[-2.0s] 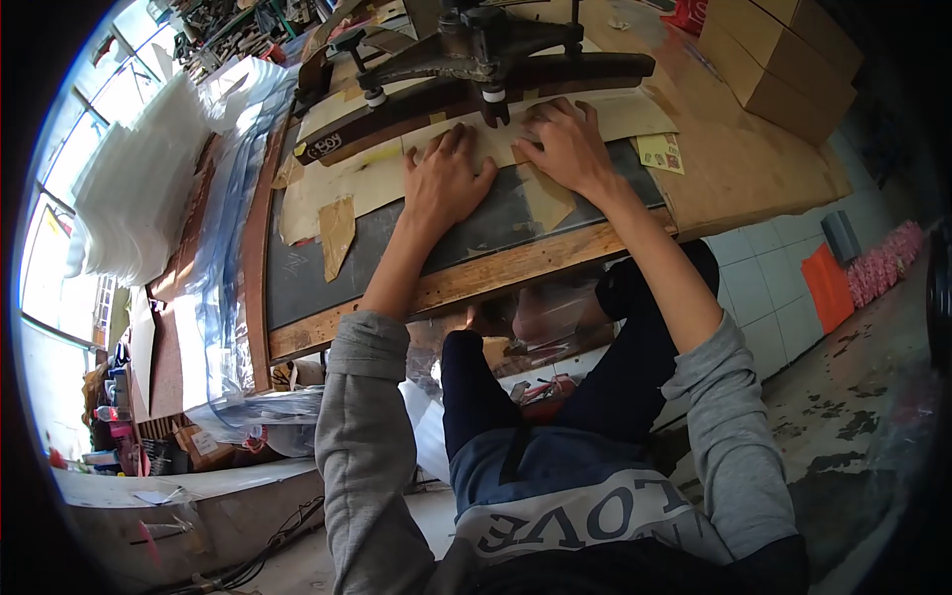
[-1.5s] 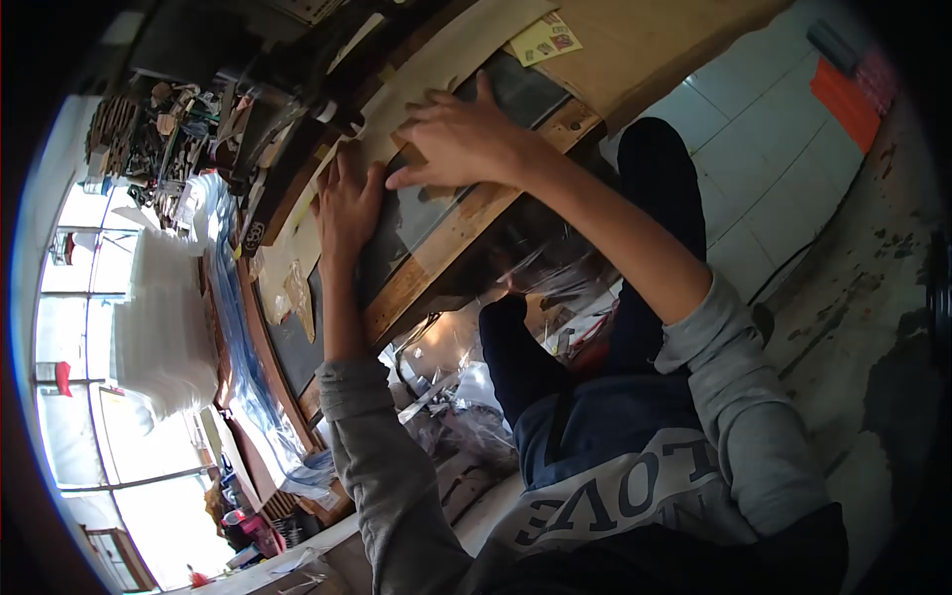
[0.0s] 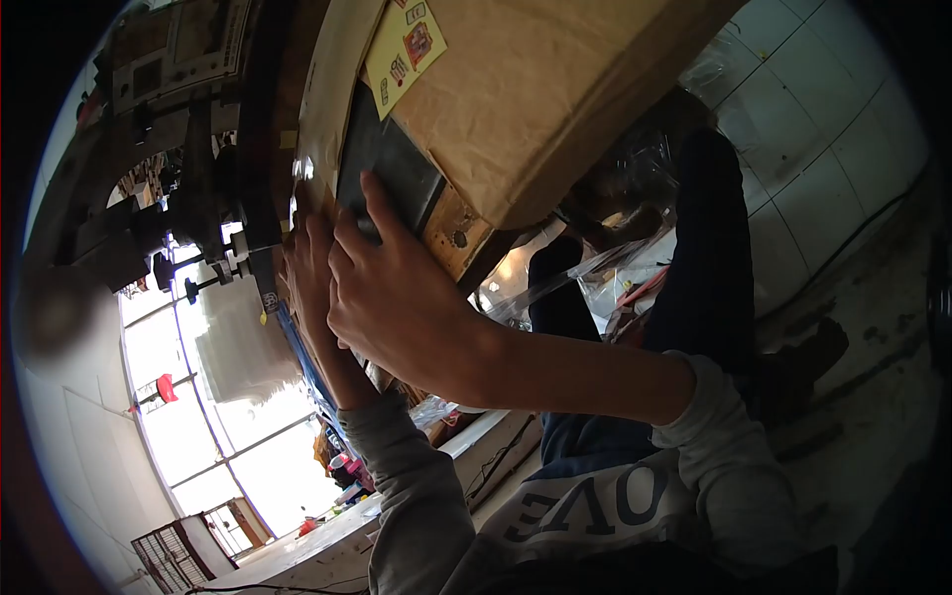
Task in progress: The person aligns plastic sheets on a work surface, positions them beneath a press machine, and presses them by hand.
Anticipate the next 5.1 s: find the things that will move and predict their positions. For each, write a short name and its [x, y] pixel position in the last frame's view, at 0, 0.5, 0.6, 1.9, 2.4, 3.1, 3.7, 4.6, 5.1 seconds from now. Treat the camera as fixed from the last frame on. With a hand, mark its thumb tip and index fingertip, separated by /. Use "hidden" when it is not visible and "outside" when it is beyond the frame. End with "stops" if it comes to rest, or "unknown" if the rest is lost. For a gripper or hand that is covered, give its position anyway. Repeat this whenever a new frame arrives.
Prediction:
clear plastic sheet: hidden [344, 294] [356, 297] [392, 239] [388, 236] [387, 249] [370, 253] [379, 257] [373, 239]
left hand: [333, 233]/[313, 197] [323, 214]/[301, 189] [326, 212]/[301, 189] [325, 203]/[299, 188] [331, 199]/[299, 180] [319, 226]/[296, 212] [324, 254]/[289, 230] [329, 240]/[290, 213] [326, 225]/[303, 192]
right hand: [357, 301]/[353, 265] [370, 302]/[367, 270] [370, 300]/[364, 266] [360, 295]/[343, 269] [328, 188]/[312, 175] [332, 189]/[308, 174] [332, 199]/[310, 182] [326, 198]/[308, 178] [325, 199]/[330, 179]

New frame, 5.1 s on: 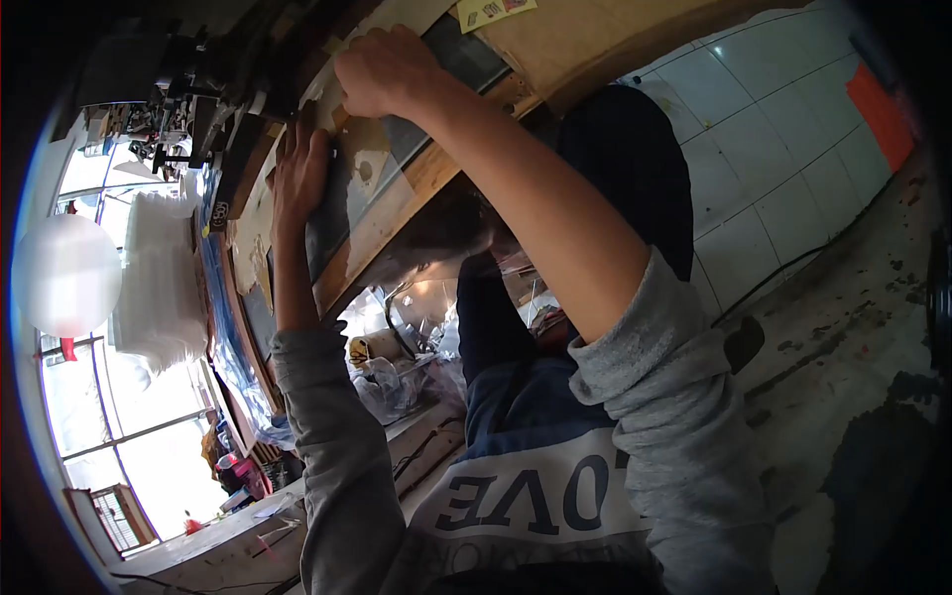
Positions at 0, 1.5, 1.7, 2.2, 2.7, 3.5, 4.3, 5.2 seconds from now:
left hand: [320, 138]/[304, 107] [313, 127]/[305, 101] [328, 129]/[315, 106] [321, 136]/[302, 127] [326, 147]/[305, 136] [310, 152]/[293, 137] [318, 154]/[296, 136] [315, 151]/[279, 142]
right hand: [350, 97]/[358, 85] [337, 82]/[342, 65] [353, 82]/[358, 70] [350, 80]/[348, 68] [348, 79]/[350, 67] [340, 103]/[345, 73] [340, 67]/[351, 45] [366, 143]/[360, 112]

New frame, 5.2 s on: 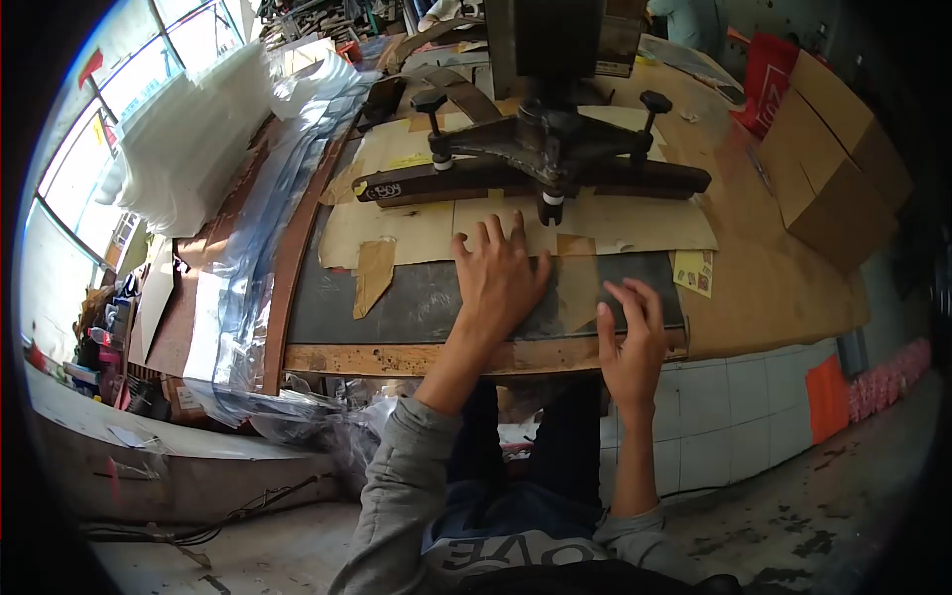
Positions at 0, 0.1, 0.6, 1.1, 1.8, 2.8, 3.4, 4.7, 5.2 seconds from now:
clear plastic sheet: [570, 295] [560, 304] [547, 335] [556, 332] [555, 333] [553, 348] [552, 350] [546, 370] [549, 380]
left hand: [541, 257]/[515, 215] [545, 279]/[516, 228] [522, 380]/[535, 325] [510, 357]/[534, 329] [507, 350]/[531, 324] [521, 384]/[537, 353] [518, 370]/[534, 349] [512, 378]/[522, 328] [506, 364]/[524, 342]
right hand: [606, 307]/[615, 285] [603, 310]/[612, 289] [616, 341]/[607, 334] [619, 353]/[612, 342] [618, 350]/[608, 337] [612, 330]/[604, 332] [601, 334]/[594, 318] [620, 387]/[620, 344] [601, 370]/[612, 341]

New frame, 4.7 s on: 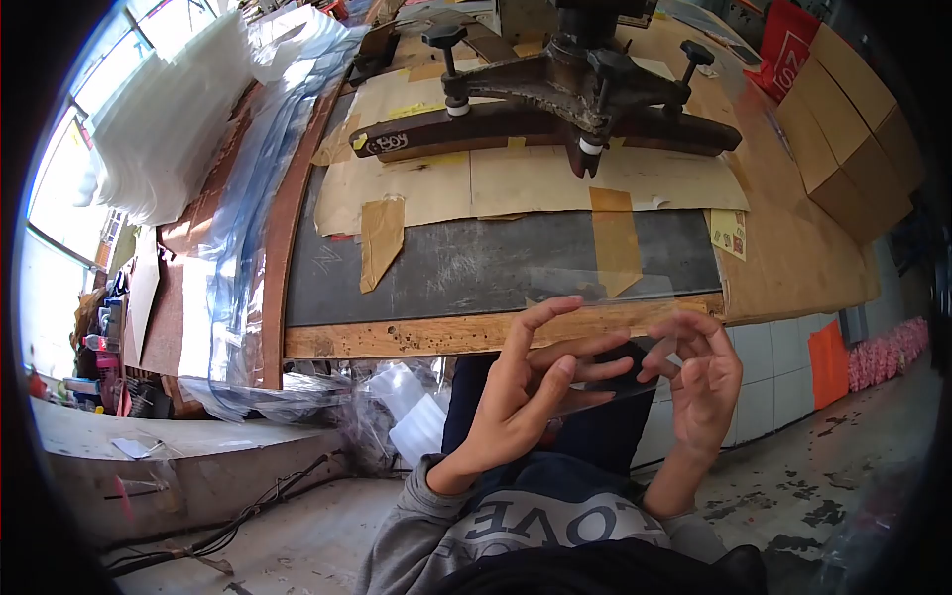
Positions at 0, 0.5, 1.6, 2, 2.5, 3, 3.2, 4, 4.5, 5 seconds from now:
clear plastic sheet: [602, 345] [607, 357] [600, 361] [613, 333] [570, 210] [567, 225] [574, 234] stops
left hand: [566, 357]/[573, 298] [559, 341]/[576, 314] [538, 359]/[536, 356] [577, 336]/[550, 325] [527, 204]/[516, 161] [562, 271]/[546, 210] [561, 269]/[547, 211] [537, 206]/[533, 169] [539, 196]/[534, 165] [540, 198]/[534, 167]
right hand: [686, 364]/[676, 314] [662, 344]/[672, 311] [661, 366]/[655, 355] [670, 331]/[679, 295] [633, 161]/[650, 160] [611, 186]/[621, 178] [611, 226]/[614, 199] [597, 202]/[598, 178] [601, 192]/[602, 169] [604, 192]/[603, 170]

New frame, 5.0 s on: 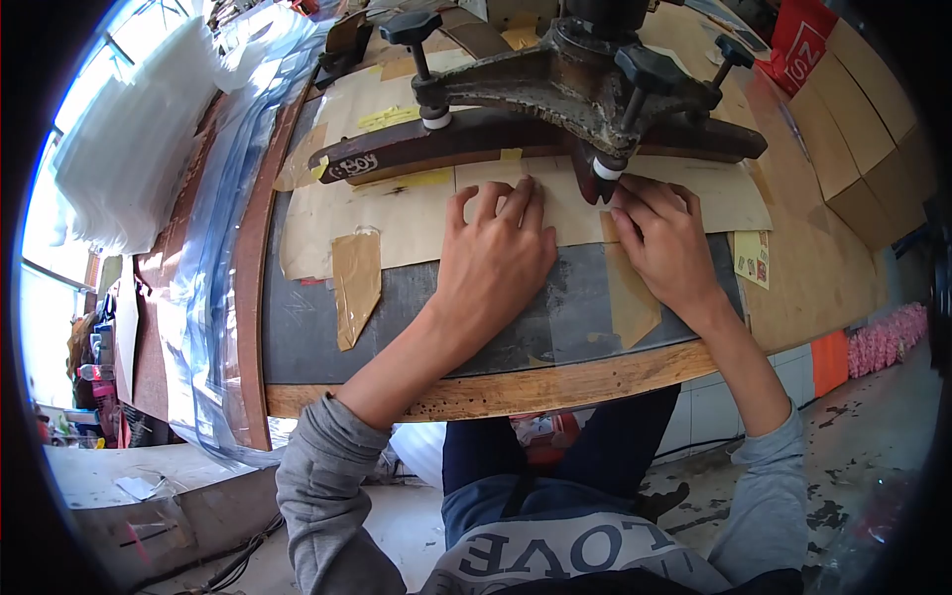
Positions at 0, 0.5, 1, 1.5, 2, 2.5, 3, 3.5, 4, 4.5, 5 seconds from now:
left hand: [542, 229]/[534, 188] [542, 224]/[536, 182] [577, 261]/[556, 190] [566, 247]/[556, 181] [562, 242]/[551, 179] [552, 234]/[546, 174] [556, 238]/[543, 183] [564, 246]/[543, 192] [557, 250]/[547, 187] [565, 262]/[548, 190] [572, 296]/[553, 216]
right hand: [618, 216]/[617, 189] [619, 209]/[618, 185] [621, 226]/[630, 195] [622, 212]/[626, 185] [624, 206]/[625, 179] [623, 205]/[625, 180] [625, 206]/[626, 177] [634, 215]/[630, 187] [636, 225]/[634, 196] [640, 236]/[636, 206] [645, 257]/[643, 229]

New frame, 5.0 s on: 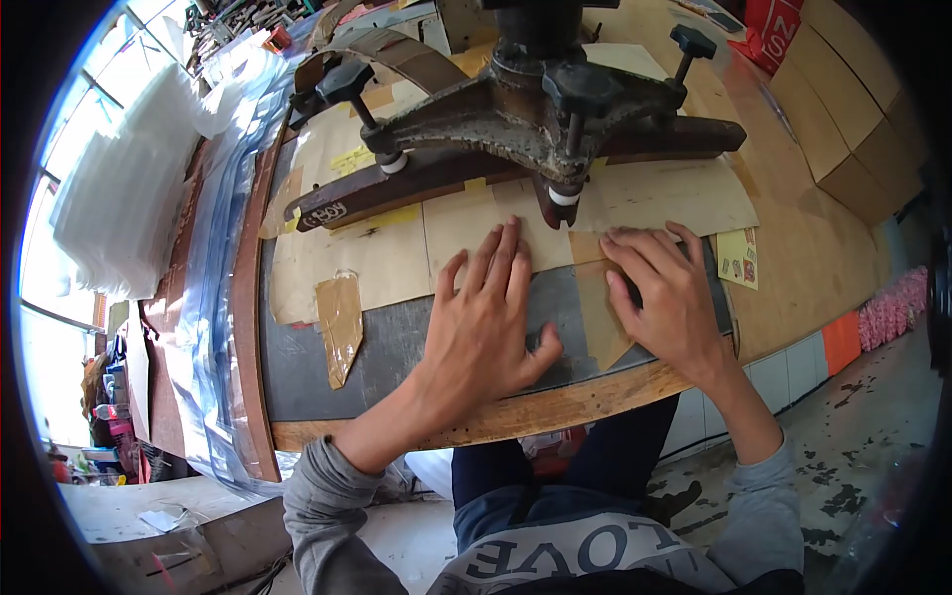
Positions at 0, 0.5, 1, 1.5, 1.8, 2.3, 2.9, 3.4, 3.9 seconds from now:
clear plastic sheet: [565, 309] [567, 293] [563, 286] [568, 295] [571, 295] [561, 287] [557, 291] stops
left hand: [543, 323]/[516, 245] [543, 312]/[512, 256] [547, 312]/[517, 255] [550, 330]/[523, 270] [552, 329]/[538, 242] [546, 305]/[517, 220] [527, 274]/[509, 198] [511, 264]/[502, 200] [506, 260]/[506, 195]
right hand: [617, 275]/[612, 247] [615, 274]/[617, 242] [605, 255]/[595, 202] [611, 269]/[604, 217] [612, 269]/[607, 220] [601, 244]/[597, 206] [595, 219]/[591, 187] stops

